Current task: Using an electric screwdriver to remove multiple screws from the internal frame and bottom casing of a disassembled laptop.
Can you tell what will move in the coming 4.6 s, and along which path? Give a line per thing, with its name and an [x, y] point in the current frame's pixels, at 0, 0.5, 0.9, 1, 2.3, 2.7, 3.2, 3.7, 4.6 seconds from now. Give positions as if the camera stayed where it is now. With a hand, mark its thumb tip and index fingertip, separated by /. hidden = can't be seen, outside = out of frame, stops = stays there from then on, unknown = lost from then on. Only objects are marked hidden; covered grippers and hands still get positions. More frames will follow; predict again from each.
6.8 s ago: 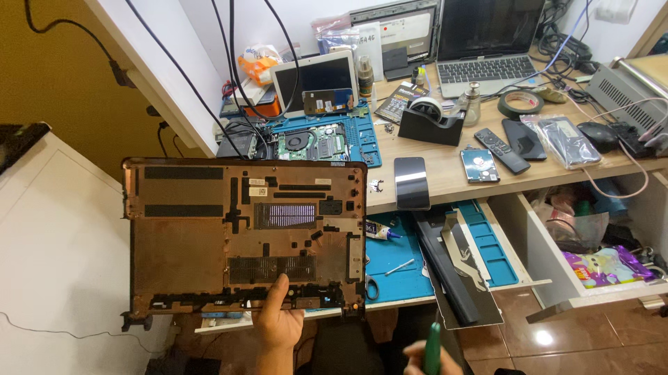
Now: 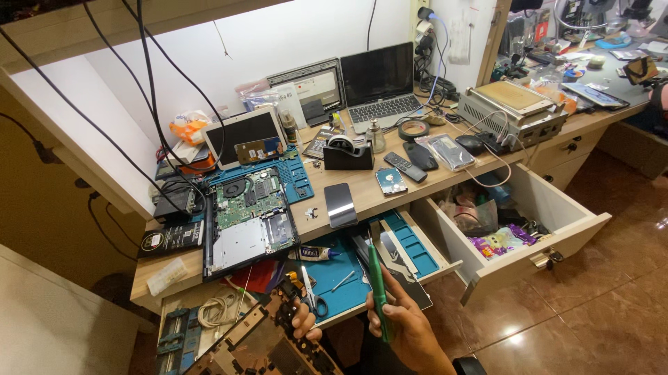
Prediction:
laptop bottom casing with copper-colored interior: hidden [268, 350] [260, 366] [264, 364] [267, 366] [273, 364] [287, 354] [298, 356] [299, 355]
green electric screwdriver: [378, 286] [378, 290] [377, 300] [376, 304] [403, 324] [397, 326] [405, 331] [399, 332] [403, 318]
right hand: [384, 306]/[379, 264] [390, 306]/[372, 268] [383, 320]/[372, 274] [383, 323]/[373, 277] [387, 339]/[386, 310] [390, 328]/[376, 313] [389, 331]/[382, 317] [385, 332]/[375, 315] [400, 313]/[383, 305]

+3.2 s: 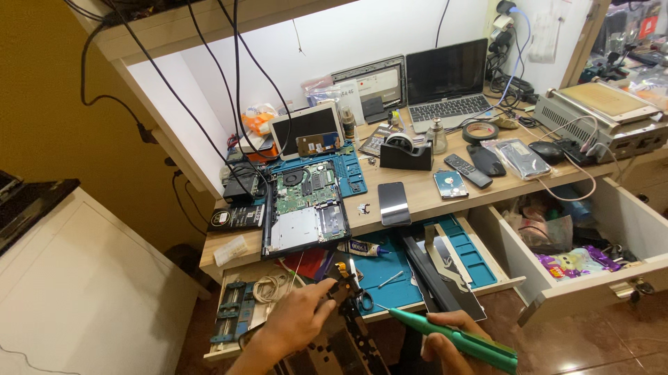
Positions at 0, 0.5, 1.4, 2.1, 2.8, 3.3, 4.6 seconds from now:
laptop bottom casing with copper-colored interior: [329, 339] [339, 343] [341, 341] [340, 348] [347, 350] [347, 347] [355, 352]
green electric screwdriver: [451, 336] [444, 338] [449, 324] [436, 322] [429, 323] [447, 326] [430, 343]
left hand: [332, 303]/[334, 282] [345, 308]/[350, 281] [346, 312]/[348, 284] [356, 316]/[352, 310] [359, 316]/[355, 318] [357, 312]/[349, 300] [362, 307]/[355, 294]
right hand: [434, 333]/[427, 319] [429, 334]/[420, 316] [447, 318]/[429, 308] [430, 315]/[412, 309] [424, 315]/[408, 311] [441, 321]/[418, 302] [388, 317]/[392, 311]

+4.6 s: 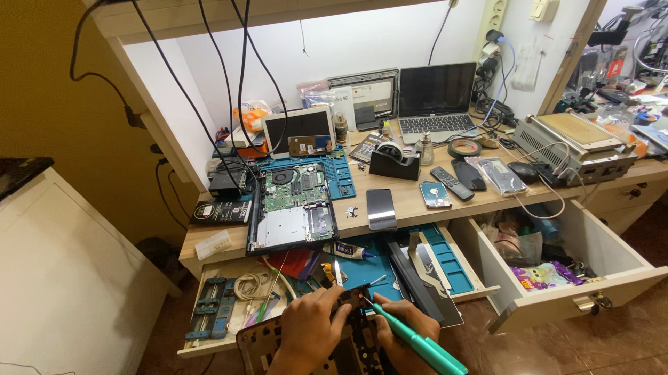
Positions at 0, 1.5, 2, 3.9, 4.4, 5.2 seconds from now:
laptop bottom casing with copper-colored interior: [339, 349] [340, 327] [340, 327] hidden hidden [290, 334]
green electric screwdriver: [415, 340] [426, 292] [426, 297] [411, 185] [393, 181] [394, 189]
right hand: [377, 314]/[380, 308] [430, 297]/[415, 281] [432, 294]/[417, 279] [416, 197]/[415, 188] [402, 188]/[398, 181] [371, 226]/[366, 214]

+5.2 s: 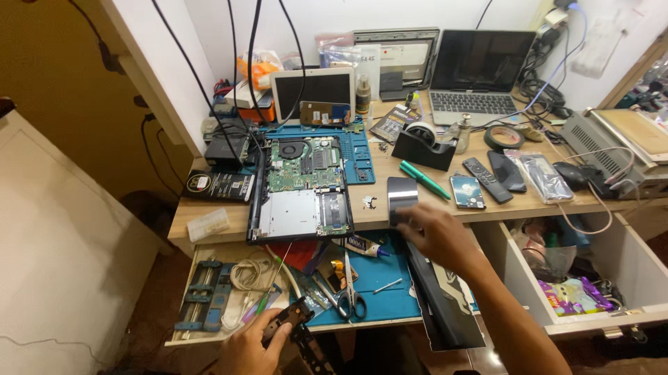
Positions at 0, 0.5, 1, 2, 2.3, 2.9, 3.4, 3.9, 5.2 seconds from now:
laptop bottom casing with copper-colored interior: [294, 342] outside outside outside outside outside outside [260, 363] [297, 374]
long manual screwdriver with green handle: [269, 288] [269, 288] [269, 288] [269, 288] [269, 288] [269, 288] [269, 288] [292, 300] [411, 331]
left hand: [288, 325]/[282, 313] [269, 337]/[262, 320] [269, 335]/[262, 321] [254, 339]/[247, 325] [258, 338]/[251, 324] [224, 357]/[217, 341] [215, 358]/[210, 352] [247, 341]/[238, 331] [325, 304]/[321, 299]
right hand: [401, 231]/[395, 215] [377, 305]/[385, 308] [336, 330]/[334, 333] [354, 305]/[347, 300] [343, 308]/[347, 307] [321, 298]/[321, 304] [272, 304]/[257, 297] [296, 309]/[295, 302] [446, 319]/[402, 319]

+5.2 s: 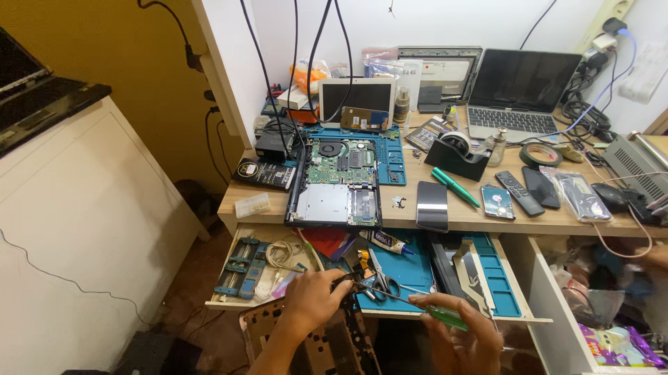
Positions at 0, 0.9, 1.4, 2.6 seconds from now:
laptop bottom casing with copper-colored interior: [318, 339] [279, 349] [279, 348] [265, 341]
long manual screwdriver with green handle: [428, 309] [306, 299] [291, 268] [479, 279]
left hand: [349, 281]/[346, 278] [300, 285]/[296, 292] [300, 284]/[296, 294] [242, 299]/[257, 313]
right hand: [461, 300]/[420, 299] [330, 307]/[319, 303] [312, 317]/[320, 266] [522, 290]/[494, 262]

